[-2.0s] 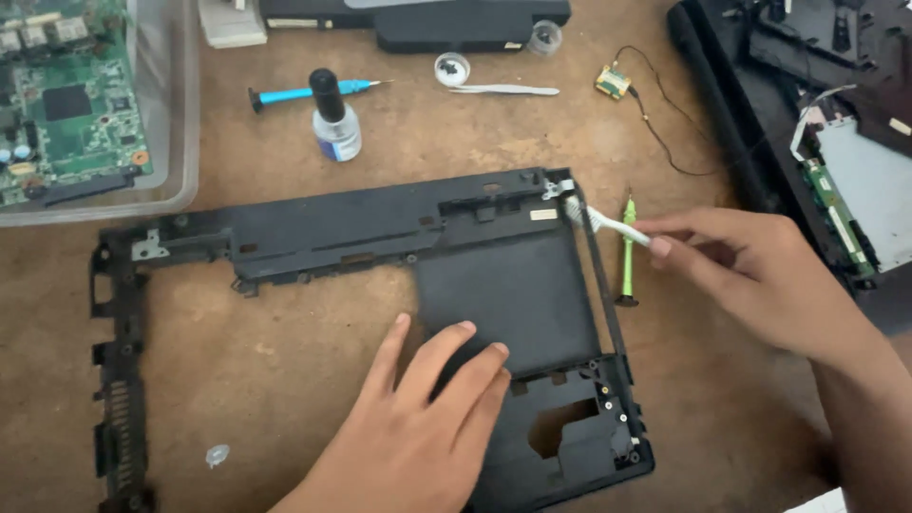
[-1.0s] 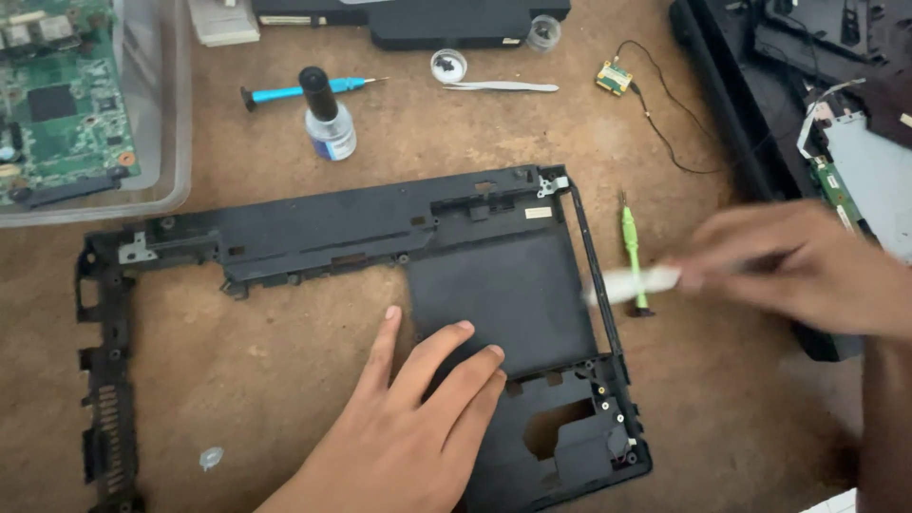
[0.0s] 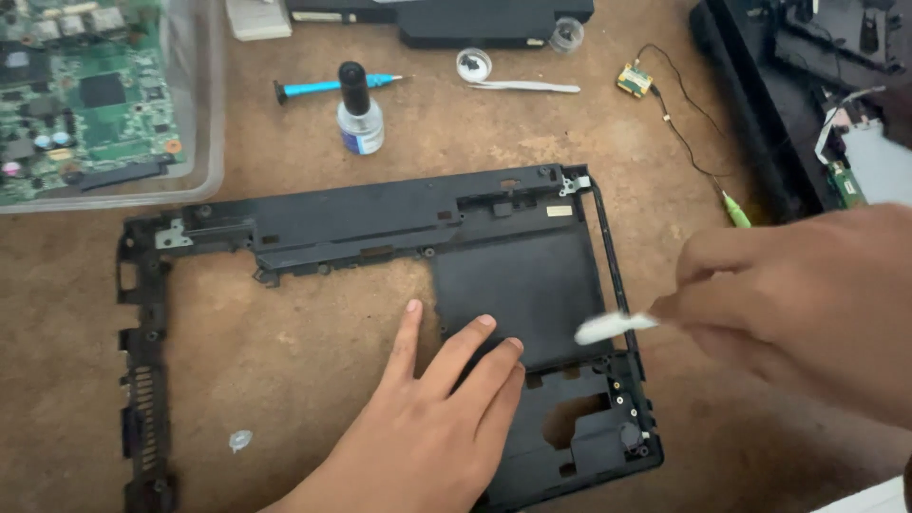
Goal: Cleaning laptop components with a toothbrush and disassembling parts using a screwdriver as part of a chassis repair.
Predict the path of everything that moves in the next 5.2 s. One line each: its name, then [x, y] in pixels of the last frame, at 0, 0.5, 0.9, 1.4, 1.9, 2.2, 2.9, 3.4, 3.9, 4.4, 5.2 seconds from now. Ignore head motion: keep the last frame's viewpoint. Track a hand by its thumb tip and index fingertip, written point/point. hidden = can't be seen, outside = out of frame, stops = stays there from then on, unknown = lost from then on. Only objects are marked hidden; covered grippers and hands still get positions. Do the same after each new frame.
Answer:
white toothbrush: [644, 321] [590, 219] [592, 199] [630, 193] [599, 203] [632, 190] [598, 216] [565, 233] [570, 220] [529, 244] [536, 241]
left hand: [504, 411]/[519, 371] [509, 418]/[520, 373] [512, 424]/[525, 377] [540, 439]/[498, 315] [544, 445]/[504, 331] [544, 445]/[504, 328] [542, 447]/[502, 327] [543, 444]/[502, 328] [544, 444]/[503, 325] [321, 334]/[279, 230] [296, 320]/[273, 224]
right hand: [723, 294]/[686, 306] [622, 241]/[587, 230] [626, 220]/[598, 205] [653, 216]/[630, 206] [658, 238]/[607, 210] [671, 202]/[645, 188] [634, 274]/[606, 229] [617, 262]/[580, 233] [605, 249]/[569, 219] [545, 259]/[545, 236] [537, 250]/[555, 243]

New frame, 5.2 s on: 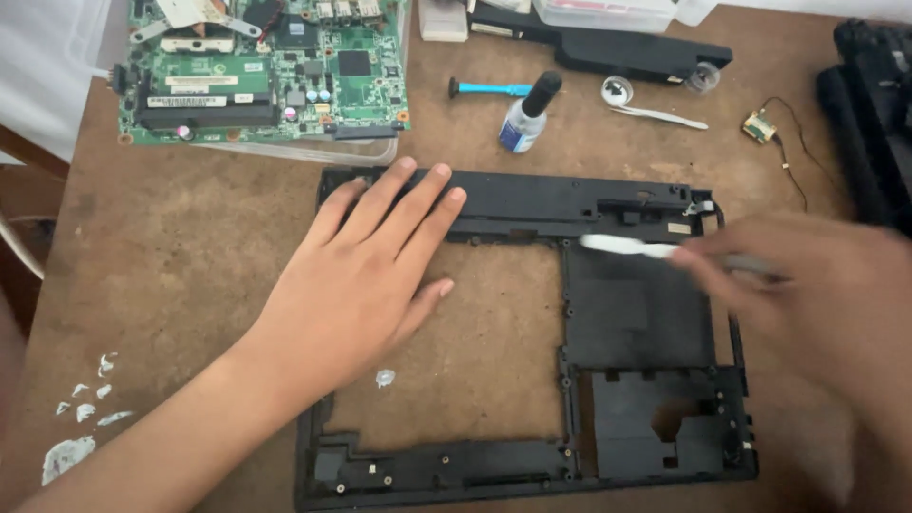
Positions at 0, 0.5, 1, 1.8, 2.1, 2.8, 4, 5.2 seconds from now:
white toothbrush: [670, 252] [668, 247] [685, 248] [665, 254] [766, 230] [750, 233] [871, 328] [810, 275]
left hand: [449, 284]/[454, 197] [451, 282]/[459, 197] [449, 282]/[458, 196] [451, 284]/[464, 199] [451, 283]/[464, 198] [451, 283]/[462, 196] [449, 284]/[460, 196] [490, 266]/[490, 213]
right hand: [673, 260]/[686, 257] [663, 255]/[675, 248] [678, 255]/[686, 243] [648, 267]/[670, 257] [722, 249]/[751, 241] [710, 244]/[744, 229] [834, 326]/[854, 327] [794, 163]/[796, 165]

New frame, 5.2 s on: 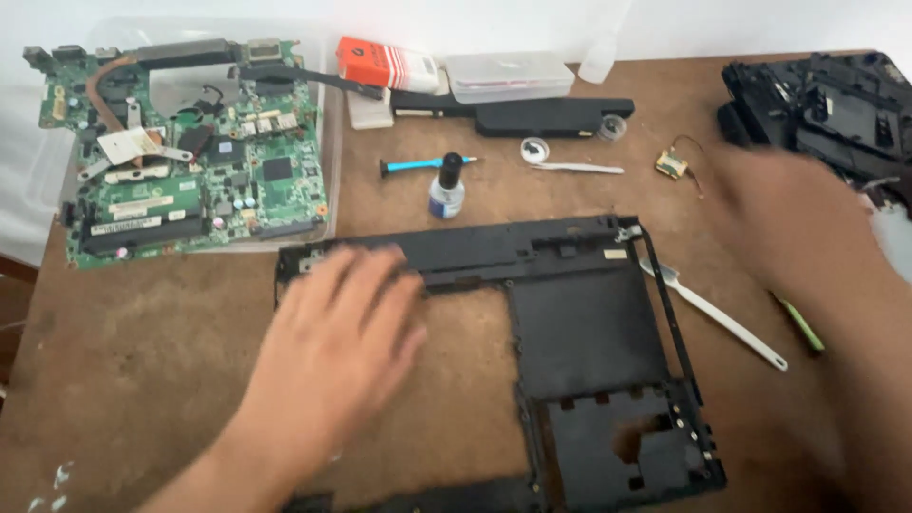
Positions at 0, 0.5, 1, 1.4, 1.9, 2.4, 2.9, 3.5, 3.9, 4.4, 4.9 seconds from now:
green screwdriver: [802, 326] [770, 273] [780, 269] [849, 299] [881, 318] [816, 323] [738, 297] [742, 315] [742, 327] [739, 333] [732, 346]
black laptop chassis frame: [523, 342] [523, 342] [523, 342] [527, 352] [515, 334] [516, 314] [510, 305] stops
left hand: [422, 331]/[414, 284] [492, 453]/[504, 376] [544, 475]/[575, 416] [564, 503]/[596, 451] outside/[577, 431] [549, 502]/[581, 409] [546, 486]/[574, 395] [550, 480]/[576, 386] stops
right hand: [702, 197]/[708, 197] [776, 287]/[778, 268] [800, 317]/[761, 244] [811, 310]/[817, 286] [840, 320]/[858, 306] [799, 324]/[821, 294] [732, 315]/[767, 223] [707, 328]/[802, 296] [710, 328]/[804, 304] [688, 346]/[764, 321] [792, 346]/[690, 353]

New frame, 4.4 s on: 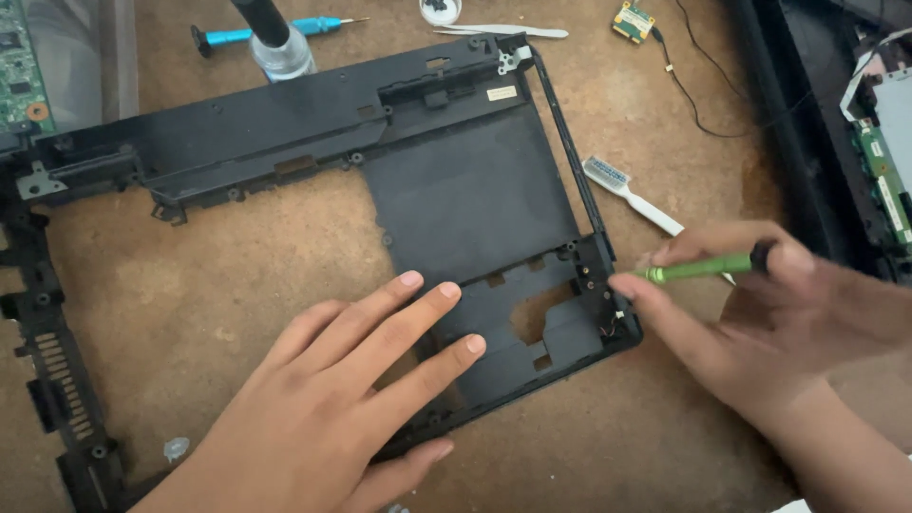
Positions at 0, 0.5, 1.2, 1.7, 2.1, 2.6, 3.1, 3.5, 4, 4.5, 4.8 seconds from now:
green screwdriver: [694, 268] [684, 280] [692, 271] [696, 272] [702, 269] [671, 287] [682, 260] [684, 264] [680, 252] [665, 261] [659, 255]
right hand: [631, 275]/[730, 248] [762, 277]/[634, 280] [703, 274]/[674, 262] [742, 279]/[682, 284] [741, 248]/[755, 278] [722, 295]/[759, 273] [704, 261]/[756, 245] [689, 283]/[745, 235] [652, 280]/[749, 238] [638, 288]/[733, 238] [634, 297]/[731, 228]

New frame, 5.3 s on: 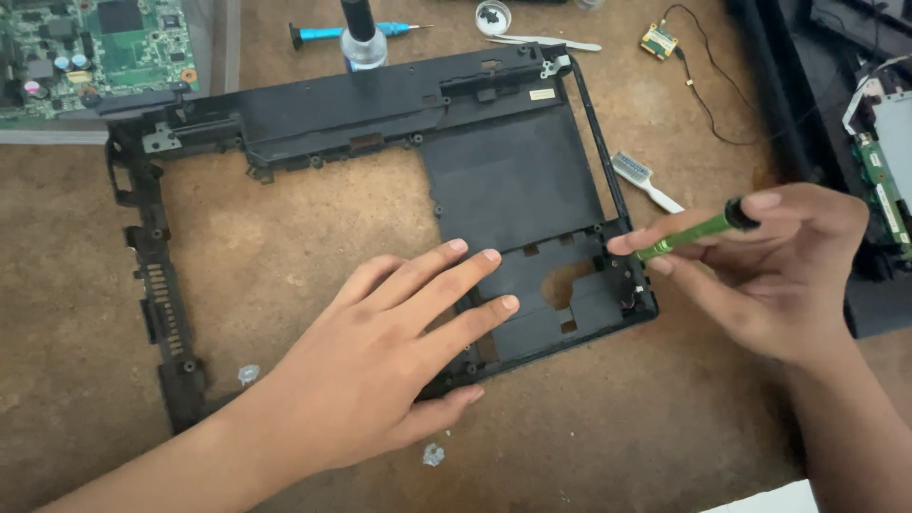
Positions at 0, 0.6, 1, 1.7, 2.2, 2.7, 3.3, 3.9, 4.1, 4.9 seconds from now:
green screwdriver: [688, 235] [697, 238] [691, 229] [698, 215] [754, 189] [651, 212] [598, 123] [734, 165] [748, 178] [748, 220]
tiny silver screw: hidden hidden hidden hidden hidden hidden [555, 170] [534, 186] stops
right hand: [661, 268]/[746, 207] [647, 273]/[759, 207] [654, 282]/[756, 213] [663, 250]/[766, 182] [713, 227]/[679, 232] [625, 270]/[619, 261] [564, 178]/[558, 165] [727, 190]/[747, 140] [718, 212]/[819, 104] [677, 249]/[809, 189]

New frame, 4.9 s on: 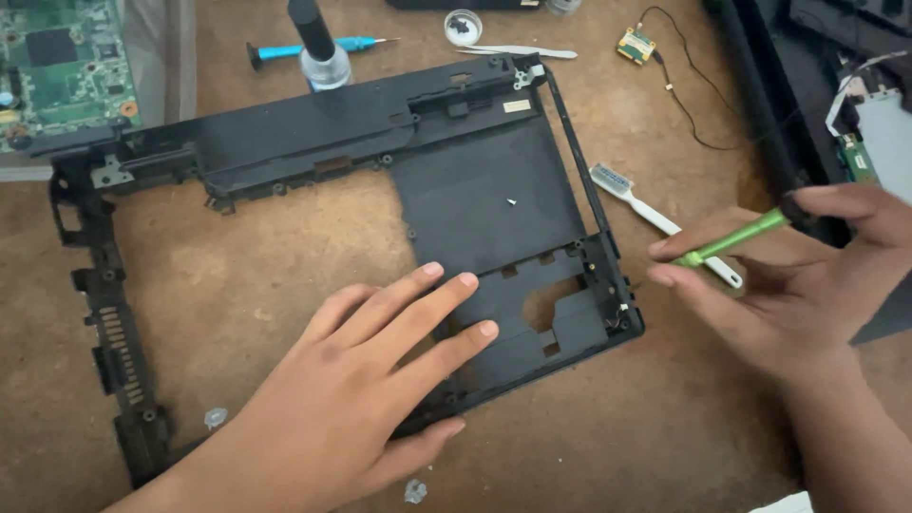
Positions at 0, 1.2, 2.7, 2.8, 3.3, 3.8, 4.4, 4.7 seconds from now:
green screwdriver: [728, 241] [723, 306] [718, 271] [712, 269] [685, 281] [690, 263] [684, 275] [678, 282]
right hand: [658, 268]/[790, 210] [773, 304]/[674, 294] [768, 269]/[749, 264] [715, 263]/[739, 273] [662, 291]/[726, 243] [670, 277]/[749, 208] [651, 299]/[736, 227] [648, 314]/[743, 240]

